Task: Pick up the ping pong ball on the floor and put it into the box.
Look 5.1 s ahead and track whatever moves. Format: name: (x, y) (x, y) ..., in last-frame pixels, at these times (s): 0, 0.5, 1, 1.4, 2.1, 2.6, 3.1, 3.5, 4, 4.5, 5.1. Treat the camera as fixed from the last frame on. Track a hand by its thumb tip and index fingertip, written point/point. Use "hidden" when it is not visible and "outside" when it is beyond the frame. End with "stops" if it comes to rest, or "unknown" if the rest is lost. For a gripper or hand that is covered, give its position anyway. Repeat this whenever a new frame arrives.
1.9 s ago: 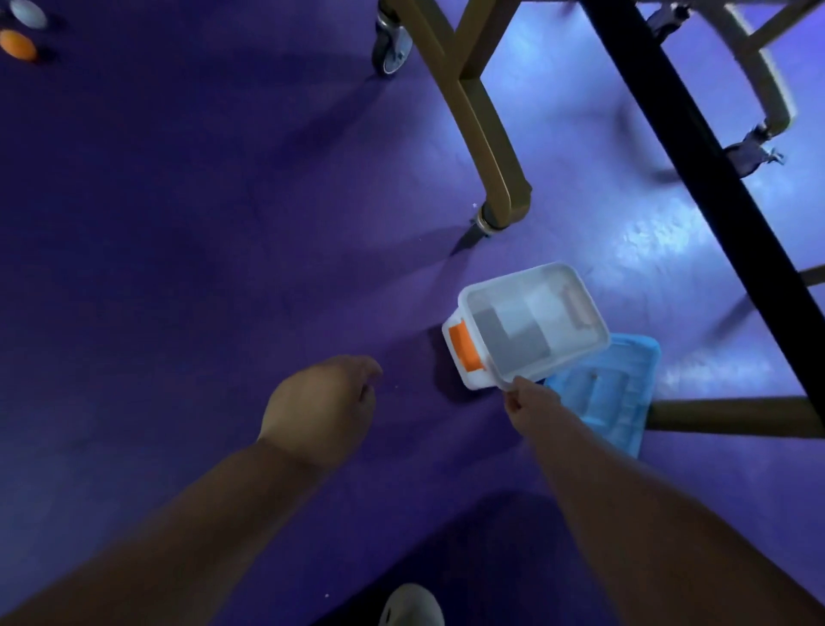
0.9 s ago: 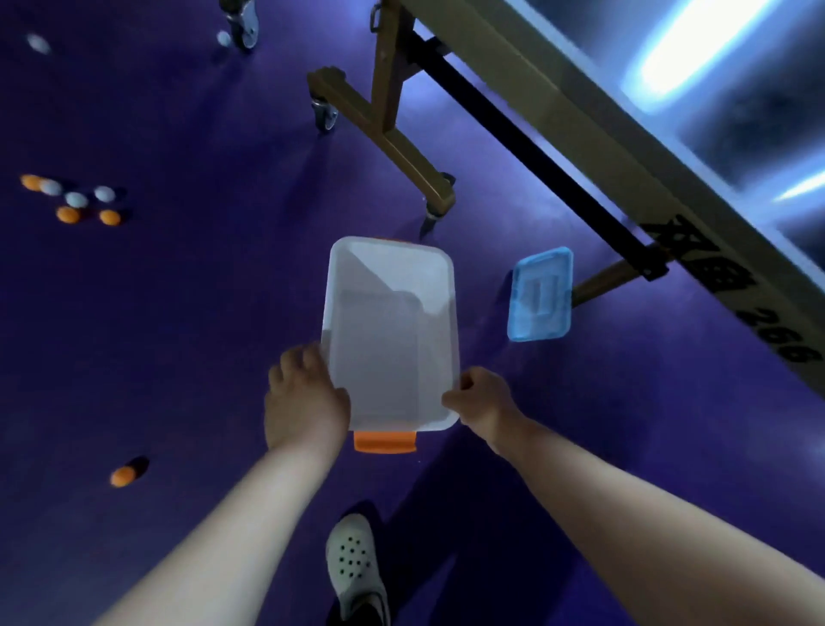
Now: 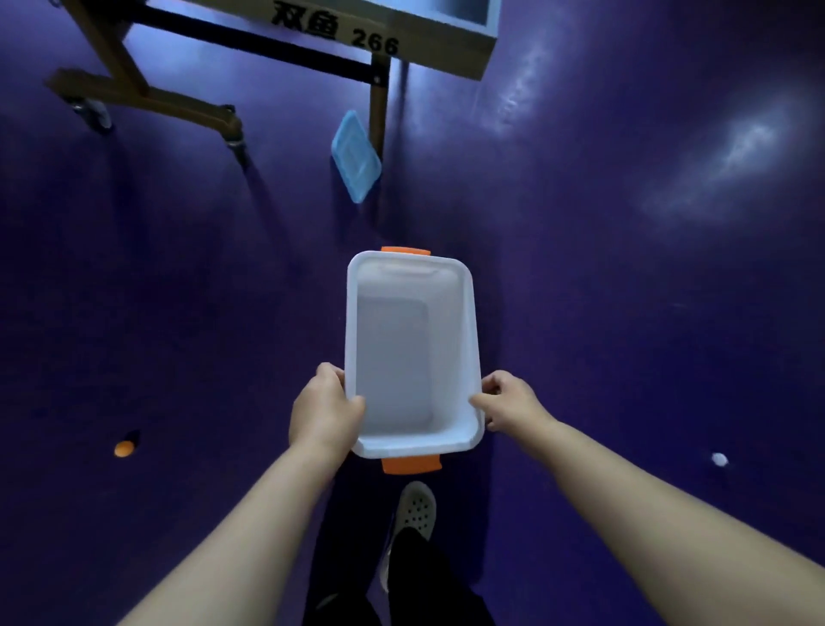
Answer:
white plastic box with orange latches: (412, 355) (510, 558) outside outside outside (732, 417) (719, 415) (806, 399) outside outside (513, 603)
white ping pong ball: (719, 459) (719, 459) (719, 459) (719, 459) (719, 459) (719, 459) (723, 460) (792, 415) outside outside (574, 591)
left hand: (351, 394)/(346, 384) (387, 581)/(386, 576) outside outside (823, 416)/(823, 420) (706, 408)/(704, 410) (699, 407)/(695, 408) (777, 401)/(782, 403) outside outside outside
right hand: (473, 401)/(475, 398) (571, 625)/(580, 610) outside outside outside (749, 473)/(738, 453) (729, 456)/(732, 455) (816, 418)/(814, 407) outside outside (552, 489)/(533, 512)

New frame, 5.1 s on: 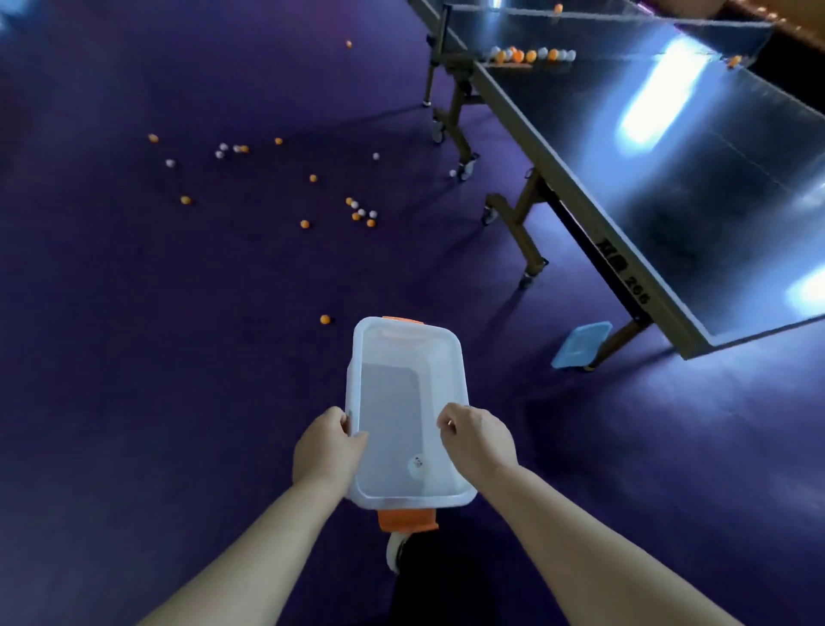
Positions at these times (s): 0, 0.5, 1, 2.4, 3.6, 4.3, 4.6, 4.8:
white plastic box with orange latches: (409, 413) (345, 274) (271, 234) (267, 309) (270, 172) (247, 187) (257, 202) (262, 206)
white ping pong ball: (418, 466) (360, 299) (277, 234) (259, 296) (261, 158) (244, 175) (256, 191) (262, 194)
orange ping pong ball: (325, 319) hidden hidden (317, 318) (267, 165) (247, 181) (258, 196) (265, 199)
left hand: (358, 432)/(344, 440) (309, 294)/(300, 293) (244, 250)/(238, 249) (256, 322)/(255, 321) (260, 179)/(259, 179) (235, 191)/(232, 189) (244, 206)/(241, 206) (249, 210)/(247, 210)
right hand: (458, 423)/(442, 429) (390, 256)/(382, 265) (321, 213)/(317, 221) (320, 314)/(311, 314) (304, 162)/(298, 159) (291, 189)/(290, 189) (295, 214)/(294, 209) (294, 217)/(293, 217)

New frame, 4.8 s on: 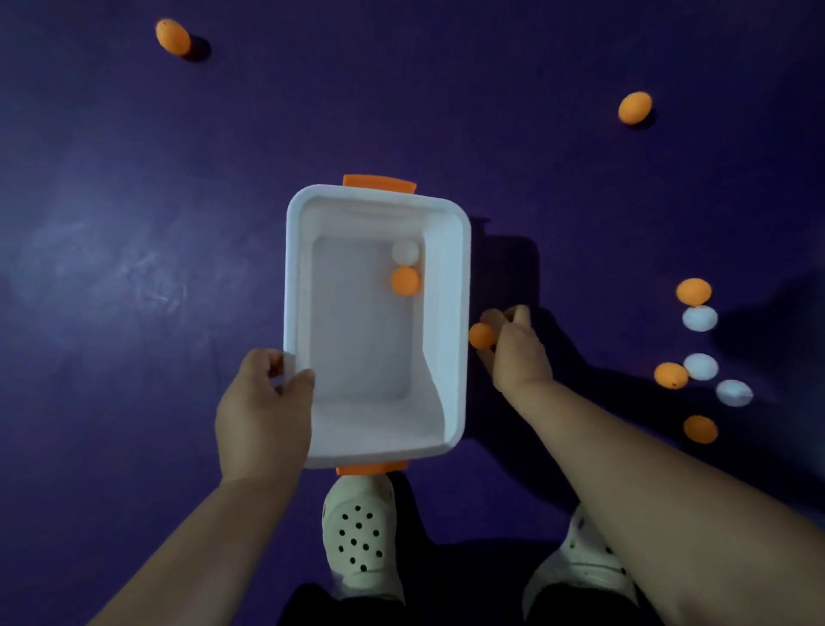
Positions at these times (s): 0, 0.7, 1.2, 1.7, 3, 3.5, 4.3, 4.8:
white plastic box with orange latches: (376, 324) (584, 250) (658, 248) (649, 282) stops
white ping pong ball: (405, 253) (592, 191) (676, 200) (678, 239) hidden (566, 305) stops
orange ping pong ball: (405, 280) (582, 223) (650, 222) (652, 261) hidden (591, 294) stops
orange ping pong ball: (482, 336) (539, 241) (658, 236) (660, 289) (619, 339) stops
orange ping pong ball: (700, 428) (700, 428) (700, 428) (692, 428) hidden (606, 228) stops
white ping pong ball: (734, 392) (734, 392) (734, 392) (734, 392) (715, 390) (606, 277) (573, 246) (573, 246)
white ping pong ball: (700, 367) (700, 367) (700, 367) (700, 367) (700, 367) (700, 367) (726, 400) (752, 368)
left hand: (300, 366)/(291, 364) (511, 272)/(507, 272) (593, 230)/(581, 243) (593, 274)/(577, 283) (665, 315)/(671, 267) (619, 266)/(635, 239) (699, 391)/(706, 368) (612, 405)/(604, 390)
right hand: (483, 339)/(481, 322) (682, 244)/(695, 217) (809, 317)/(822, 295) (709, 428)/(707, 424) (732, 404)/(753, 376) (707, 326)/(756, 281) (710, 406)/(730, 384) (732, 370)/(768, 351)

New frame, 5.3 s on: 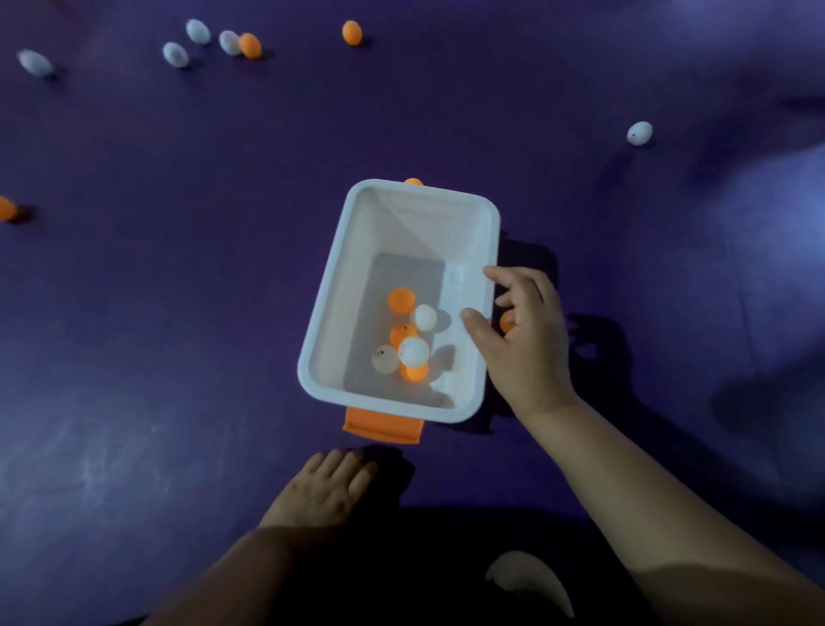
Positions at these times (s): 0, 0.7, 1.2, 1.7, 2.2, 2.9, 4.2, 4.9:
white plastic box with orange latches: (406, 302) (394, 300) (347, 277) (350, 278) (351, 277) (312, 262) (537, 181) (598, 41)
white ping pong ball: (385, 359) (386, 368) (372, 344) (353, 348) (354, 356) (297, 336) hidden hidden
orange ping pong ball: (402, 301) (402, 274) hidden hidden hidden hidden hidden hidden
white ping pong ball: (424, 318) (425, 288) hidden hidden hidden hidden hidden hidden
white ping pong ball: hidden hidden (514, 354) hidden hidden (342, 287) hidden hidden
orange ping pong ball: (508, 321) (508, 321) (508, 321) (496, 297) (431, 226) (335, 316) hidden hidden
left hand: (358, 493)/(369, 465) (303, 334)/(316, 281) (273, 352)/(269, 291) (278, 350)/(271, 291) (279, 359)/(304, 322) (238, 335)/(246, 297) (460, 195)/(444, 143) (540, 40)/(531, 4)
right hand: (466, 311)/(487, 271) (482, 305)/(493, 278) (505, 349)/(519, 352) (498, 286)/(514, 280) (420, 206)/(415, 221) (407, 196)/(395, 170) (612, 209)/(609, 194) (681, 56)/(683, 43)

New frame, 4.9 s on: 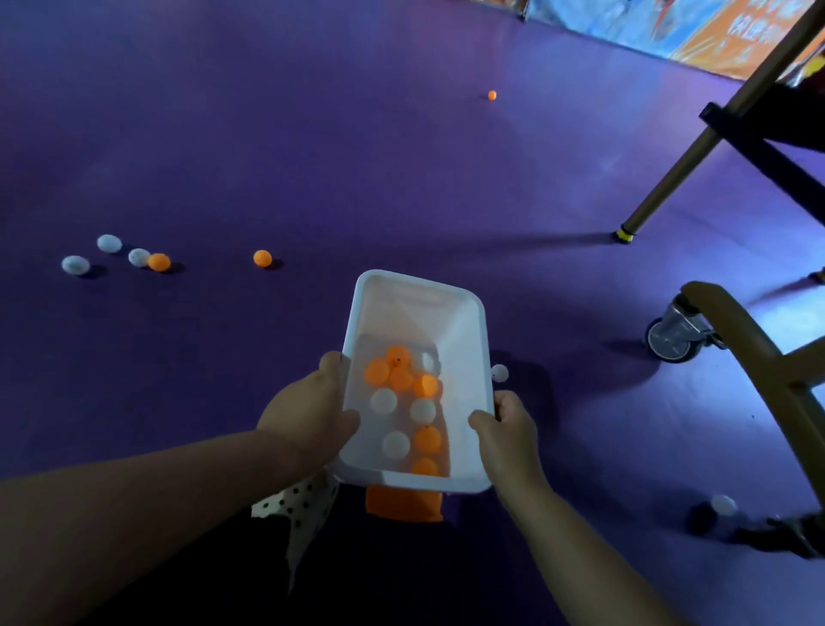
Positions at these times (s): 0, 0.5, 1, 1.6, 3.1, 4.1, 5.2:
white plastic box with orange latches: (415, 382) (422, 352) (442, 355) (504, 373) (574, 392) (428, 316) outside
white ping pong ball: (499, 373) (499, 373) (515, 388) (517, 395) hidden hidden hidden
white ping pong ball: (723, 505) (723, 505) (723, 505) (723, 505) (693, 501) hidden hidden
left hand: (351, 408)/(345, 378) (375, 354)/(374, 326) (398, 356)/(399, 323) (461, 368)/(464, 334) (536, 373)/(539, 340) (348, 312)/(357, 238) outside
right hand: (471, 416)/(472, 407) (495, 370)/(493, 362) (487, 393)/(504, 393) (534, 392)/(523, 356) (685, 482)/(695, 489) (492, 339)/(497, 292) outside

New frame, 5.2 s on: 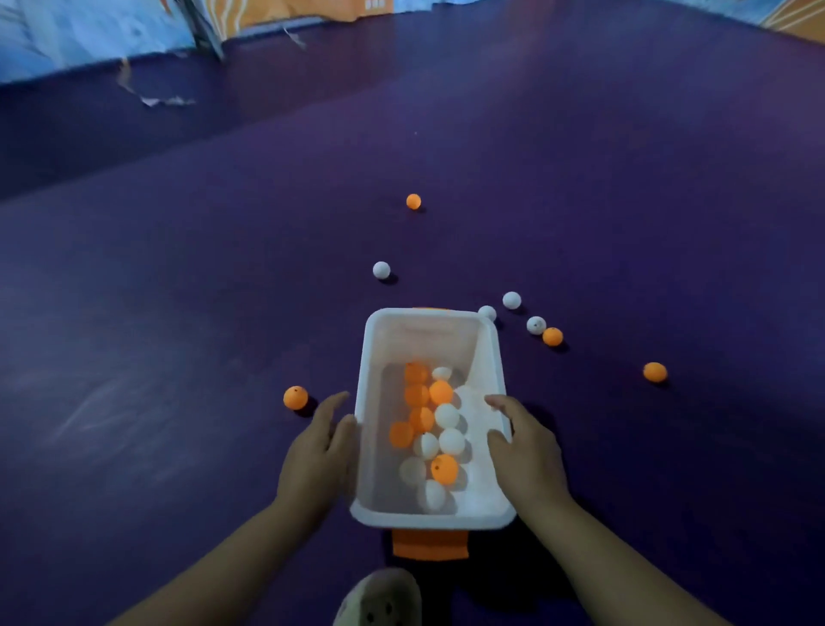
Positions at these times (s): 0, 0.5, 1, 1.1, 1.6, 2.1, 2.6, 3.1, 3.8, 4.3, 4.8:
white plastic box with orange latches: (432, 418) (405, 379) (409, 380) (408, 379) (397, 363) stops
orange ping pong ball: (295, 398) (299, 393) (368, 345) (404, 376) hidden hidden hidden hidden hidden hidden hidden
orange ping pong ball: (655, 372) (655, 372) (655, 372) (655, 372) (654, 373) (653, 373) (609, 374) (566, 349) hidden hidden hidden
white ping pong ball: (536, 325) (536, 325) (536, 325) (536, 325) (536, 325) (536, 325) (536, 325) (536, 325) (533, 322) (530, 319) (517, 302)
left hand: (347, 415)/(349, 391) (284, 403)/(300, 385) (387, 344)/(386, 333) (380, 332)/(387, 328) (480, 292)/(488, 296) (516, 290)/(515, 300) (516, 289)/(519, 291) (465, 273)/(467, 278) (382, 260)/(391, 258) (407, 260)/(416, 256) (403, 261)/(414, 259)
right hand: (497, 430)/(485, 393) (454, 384)/(448, 354) (451, 377)/(446, 348) (450, 375)/(447, 340) (588, 330)/(573, 329) (646, 351)/(641, 349) (603, 350)/(604, 347) (544, 316)/(557, 316) (500, 291)/(498, 279) (528, 316)/(524, 315) (498, 293)/(504, 288)

